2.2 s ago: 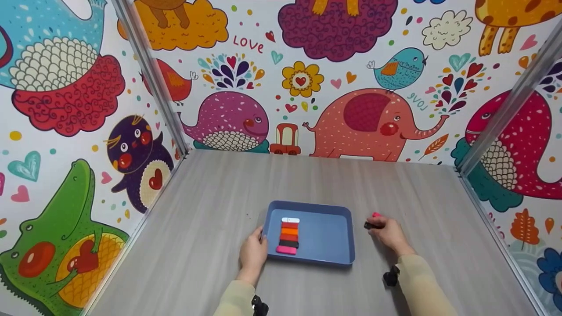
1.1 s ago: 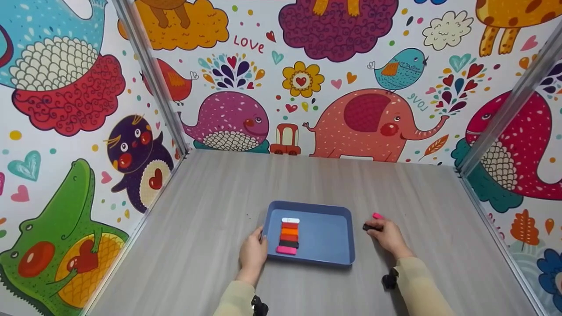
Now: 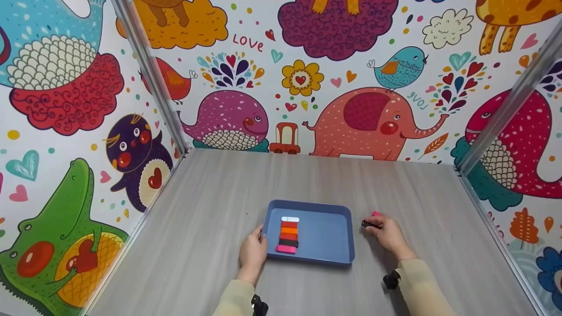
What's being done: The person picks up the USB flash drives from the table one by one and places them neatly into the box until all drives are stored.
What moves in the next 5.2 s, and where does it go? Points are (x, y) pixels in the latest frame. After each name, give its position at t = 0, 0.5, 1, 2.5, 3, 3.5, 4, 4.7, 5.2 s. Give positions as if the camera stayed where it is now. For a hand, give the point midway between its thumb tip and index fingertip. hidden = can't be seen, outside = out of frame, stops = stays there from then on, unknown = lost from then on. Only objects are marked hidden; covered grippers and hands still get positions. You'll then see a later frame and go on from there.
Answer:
black USB flash drive: (371, 224) (359, 224) (339, 230) (321, 250) (320, 253) stops
right hand: (366, 229) (354, 229) (333, 234) (315, 253) (315, 257) (315, 259) (315, 259) (315, 260) (313, 255)

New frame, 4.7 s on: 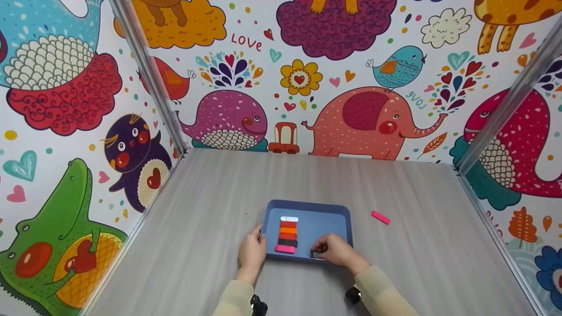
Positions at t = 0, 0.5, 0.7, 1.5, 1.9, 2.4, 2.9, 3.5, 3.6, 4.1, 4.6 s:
right hand: (314, 260) (312, 254) (314, 251) (326, 237) (338, 230) (355, 219) (371, 212) (385, 212) (385, 212) (381, 217) (377, 219)

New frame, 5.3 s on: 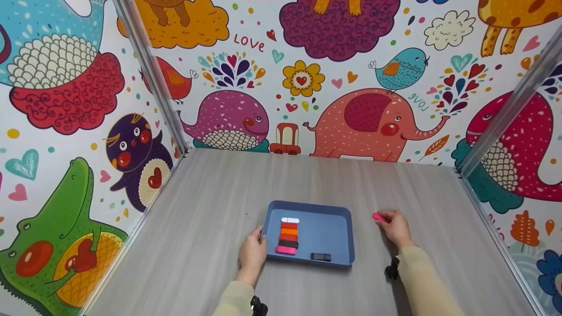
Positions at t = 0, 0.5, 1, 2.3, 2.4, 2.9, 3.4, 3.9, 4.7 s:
pink USB flash drive: (380, 218) (380, 218) (380, 219) (378, 214) (377, 213) (366, 207) (354, 205) (341, 212) (326, 227)
right hand: (377, 221) (378, 222) (378, 222) (376, 218) (375, 217) (363, 211) (352, 209) (338, 216) (321, 232)

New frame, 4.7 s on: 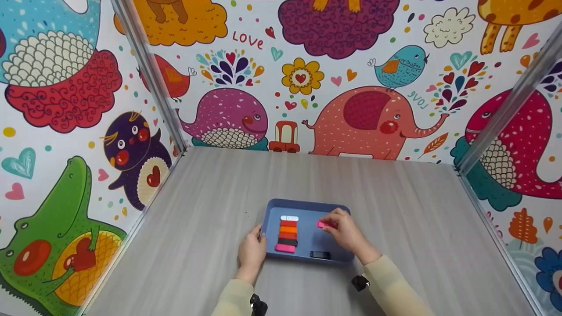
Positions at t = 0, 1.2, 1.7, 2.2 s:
pink USB flash drive: (325, 226) (318, 244) stops
right hand: (320, 230) (314, 250) stops

